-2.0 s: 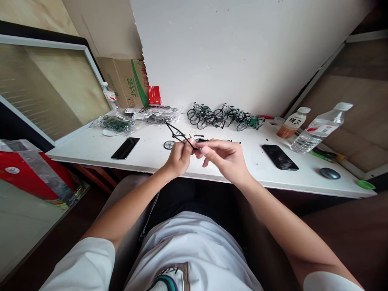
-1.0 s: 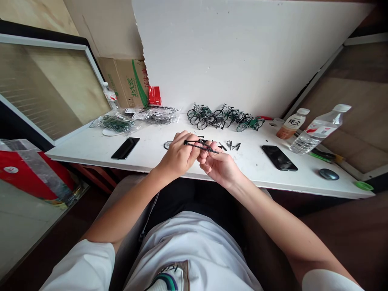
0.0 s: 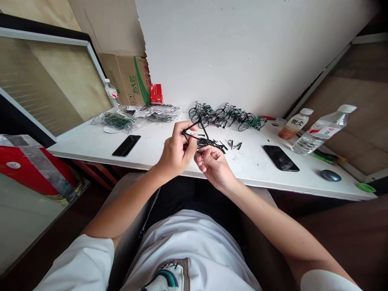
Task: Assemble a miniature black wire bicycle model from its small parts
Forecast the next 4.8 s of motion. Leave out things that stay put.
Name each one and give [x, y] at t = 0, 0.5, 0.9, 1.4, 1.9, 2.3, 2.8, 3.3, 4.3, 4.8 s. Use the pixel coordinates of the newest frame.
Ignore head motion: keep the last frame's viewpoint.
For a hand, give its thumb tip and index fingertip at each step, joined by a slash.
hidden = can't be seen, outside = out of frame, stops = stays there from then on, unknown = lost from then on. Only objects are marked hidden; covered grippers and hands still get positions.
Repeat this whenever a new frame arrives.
miniature black bicycle frame: [196, 133] [205, 142] [207, 144] [192, 131] [195, 127] [190, 148] [183, 163] [190, 171] [191, 161] [194, 153]
left hand: [198, 138]/[197, 131] [195, 143]/[201, 135] [194, 144]/[200, 138] [189, 133]/[190, 128] [198, 135]/[195, 134] [201, 138]/[190, 154] [200, 144]/[187, 159] [195, 147]/[188, 159] [201, 146]/[194, 145] [199, 147]/[196, 122]
right hand: [203, 151]/[203, 156] [198, 157]/[206, 161] [195, 158]/[203, 162] [199, 149]/[196, 149] [202, 155]/[205, 155] [209, 149]/[210, 147] [207, 152]/[206, 154] [205, 158]/[211, 156] [207, 145]/[204, 144] [213, 138]/[211, 139]

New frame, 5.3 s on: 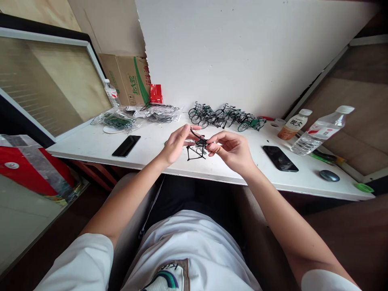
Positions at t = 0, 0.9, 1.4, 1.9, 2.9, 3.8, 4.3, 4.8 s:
miniature black bicycle frame: [196, 149] [200, 148] [198, 150] [199, 150] [203, 155] [194, 161] [193, 162] [196, 161]

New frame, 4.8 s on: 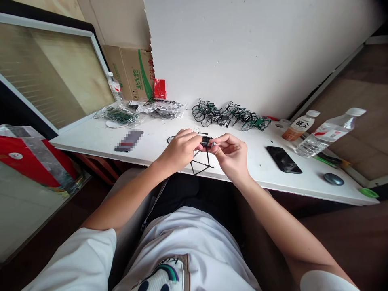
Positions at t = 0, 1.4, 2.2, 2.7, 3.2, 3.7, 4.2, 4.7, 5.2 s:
miniature black bicycle frame: [201, 159] [206, 149] [189, 135] [184, 140] [185, 140] [187, 132] [192, 132] [189, 147] [190, 150]
left hand: [195, 142]/[197, 153] [217, 147]/[215, 150] [197, 139]/[194, 150] [202, 143]/[200, 157] [201, 145]/[201, 158] [198, 136]/[198, 145] [198, 139]/[199, 142] [201, 134]/[198, 152] [205, 135]/[190, 152]
right hand: [209, 150]/[211, 145] [215, 137]/[216, 137] [205, 150]/[205, 143] [206, 155]/[208, 153] [204, 156]/[207, 154] [203, 146]/[202, 141] [201, 151]/[204, 148] [206, 145]/[204, 145] [202, 154]/[207, 151]

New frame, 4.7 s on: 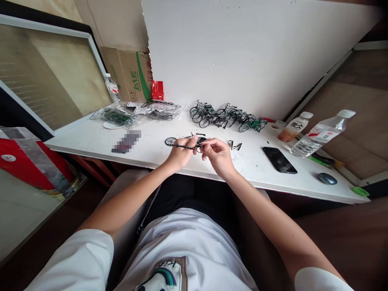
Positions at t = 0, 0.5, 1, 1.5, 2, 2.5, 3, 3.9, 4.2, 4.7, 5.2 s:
miniature black bicycle frame: [187, 147] [187, 150] [193, 162] [190, 166] [184, 153] [188, 152] [186, 135] [194, 133] [194, 131] [182, 125] [178, 123]
left hand: [198, 135]/[195, 152] [202, 135]/[188, 152] [202, 141]/[191, 159] [206, 143]/[196, 162] [205, 140]/[191, 159] [202, 138]/[191, 158] [202, 139]/[194, 156] [203, 136]/[200, 143] [207, 140]/[203, 144] [194, 131]/[189, 138] [191, 130]/[185, 134]
right hand: [203, 145]/[201, 145] [199, 154]/[204, 151] [204, 152]/[208, 157] [201, 157]/[204, 157] [202, 159]/[203, 153] [202, 158]/[201, 154] [204, 150]/[203, 137] [205, 144]/[205, 138] [205, 145]/[204, 139] [227, 126]/[226, 128] [232, 138]/[234, 141]

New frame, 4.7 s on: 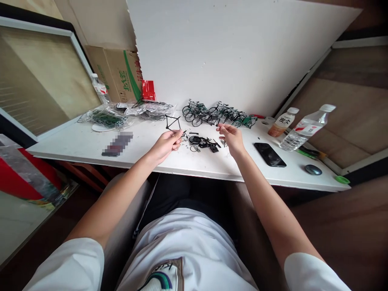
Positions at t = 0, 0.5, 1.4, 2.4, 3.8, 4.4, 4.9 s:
miniature black bicycle frame: [174, 124] [170, 122] [183, 126] [191, 128] [191, 130] [193, 129] [196, 130]
small black and silver bicycle part: [223, 142] [226, 142] [213, 132] [202, 143] [200, 149] [201, 153] [201, 156]
left hand: [186, 130]/[182, 137] [183, 129]/[178, 134] [195, 136]/[190, 140] [203, 141]/[196, 148] [195, 137]/[188, 150] [192, 139]/[195, 140] [196, 142]/[196, 144]
right hand: [219, 124]/[219, 126] [225, 135]/[227, 139] [209, 134]/[211, 134] [204, 145]/[203, 144] [197, 153]/[199, 152] [197, 148]/[201, 155] [199, 148]/[201, 158]

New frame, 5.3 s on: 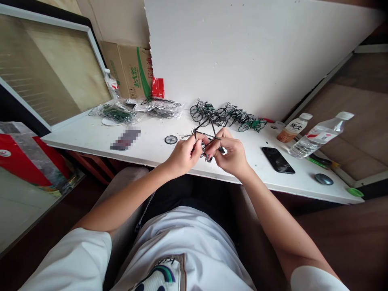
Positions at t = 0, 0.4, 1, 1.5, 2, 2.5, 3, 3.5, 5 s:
miniature black bicycle frame: [206, 130] [198, 128] [195, 141] [195, 145] [199, 149] [198, 157] [196, 165] [199, 164] [201, 144]
small black and silver bicycle part: [209, 156] [217, 147] [212, 142] [213, 140] [216, 143] [214, 153] [216, 155] [216, 155] hidden
left hand: [205, 142]/[206, 143] [203, 132]/[200, 142] [203, 141]/[200, 134] [205, 137]/[198, 134] [205, 139]/[199, 133] [198, 141]/[197, 147] [195, 145]/[195, 157] [191, 146]/[196, 158] [204, 153]/[208, 140]
right hand: [204, 149]/[208, 157] [202, 150]/[202, 148] [211, 136]/[209, 139] [212, 136]/[213, 132] [213, 148]/[215, 140] [213, 156]/[213, 148] [215, 157]/[204, 148] [216, 156]/[209, 149] [216, 130]/[205, 140]

